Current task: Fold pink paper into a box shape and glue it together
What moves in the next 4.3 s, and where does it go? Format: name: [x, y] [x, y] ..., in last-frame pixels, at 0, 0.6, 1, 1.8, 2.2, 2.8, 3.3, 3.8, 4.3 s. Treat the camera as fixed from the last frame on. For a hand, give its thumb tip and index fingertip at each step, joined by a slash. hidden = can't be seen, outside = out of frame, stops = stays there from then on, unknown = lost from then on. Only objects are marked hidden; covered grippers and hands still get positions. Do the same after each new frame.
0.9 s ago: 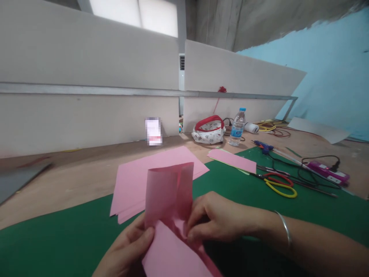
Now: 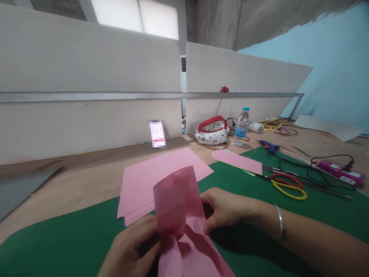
folded pink paper: [183, 233] [189, 229] [185, 242] [205, 250] [190, 222] [192, 223] [192, 223] [190, 217] [189, 221]
right hand: [206, 234]/[195, 223] [206, 218]/[205, 221] [205, 245]/[213, 249] [203, 226]/[198, 229] [201, 214]/[203, 214] [202, 212]/[203, 212] [203, 220]/[203, 218] [203, 228]/[202, 223] [200, 232]/[201, 225]

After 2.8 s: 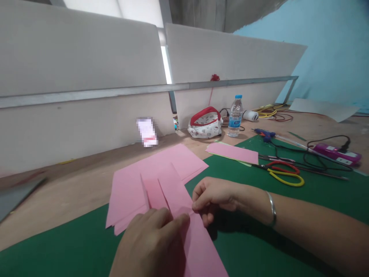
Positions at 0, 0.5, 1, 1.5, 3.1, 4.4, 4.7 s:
folded pink paper: [184, 227] [185, 226] [183, 220] [181, 226] [172, 226] [173, 243] [177, 255]
left hand: [173, 231]/[186, 222] [171, 234]/[182, 237] [172, 221]/[180, 220] [168, 226]/[185, 220] [162, 217]/[179, 191] [182, 219]/[190, 209] [181, 215]/[176, 233]
right hand: [196, 213]/[196, 213] [197, 222]/[196, 220] [196, 231]/[196, 226] [194, 236]/[194, 228] [192, 230]/[192, 233] [193, 233]/[196, 239] [186, 235]/[191, 234]

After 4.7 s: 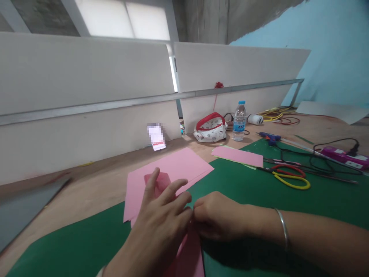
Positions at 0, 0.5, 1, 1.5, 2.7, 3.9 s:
folded pink paper: [187, 245] [187, 244] [185, 244] [175, 234] [179, 245] [183, 245]
left hand: [190, 210]/[186, 225] [187, 209]/[184, 227] [176, 206]/[178, 224] [145, 199]/[146, 163] [158, 238]/[173, 232] [169, 227]/[172, 225]
right hand: [195, 229]/[199, 230] [193, 226]/[197, 227] [193, 228]/[197, 228] [201, 223]/[196, 230] [196, 220]/[196, 227] [198, 215]/[191, 218]

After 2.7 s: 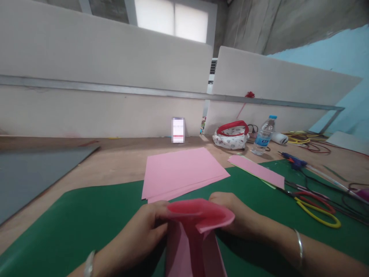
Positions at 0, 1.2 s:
left hand: [176, 223]/[190, 222] [189, 216]/[189, 216]
right hand: [211, 220]/[210, 225] [215, 214]/[207, 216]

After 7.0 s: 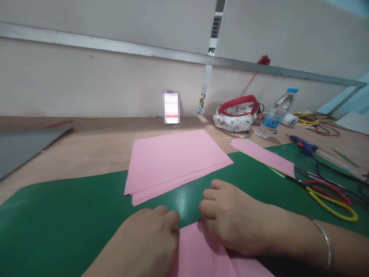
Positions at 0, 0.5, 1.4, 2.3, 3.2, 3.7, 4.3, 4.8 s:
folded pink paper: [203, 252] [199, 250] [190, 240] [188, 245] [198, 253] [197, 254] [198, 245] [191, 245]
right hand: [203, 224]/[219, 233] [209, 222]/[210, 224] [209, 218]/[206, 211] [210, 231]/[207, 224] [218, 226]/[198, 216] [213, 237]/[189, 230] [199, 238]/[191, 223] [198, 227]/[197, 219]

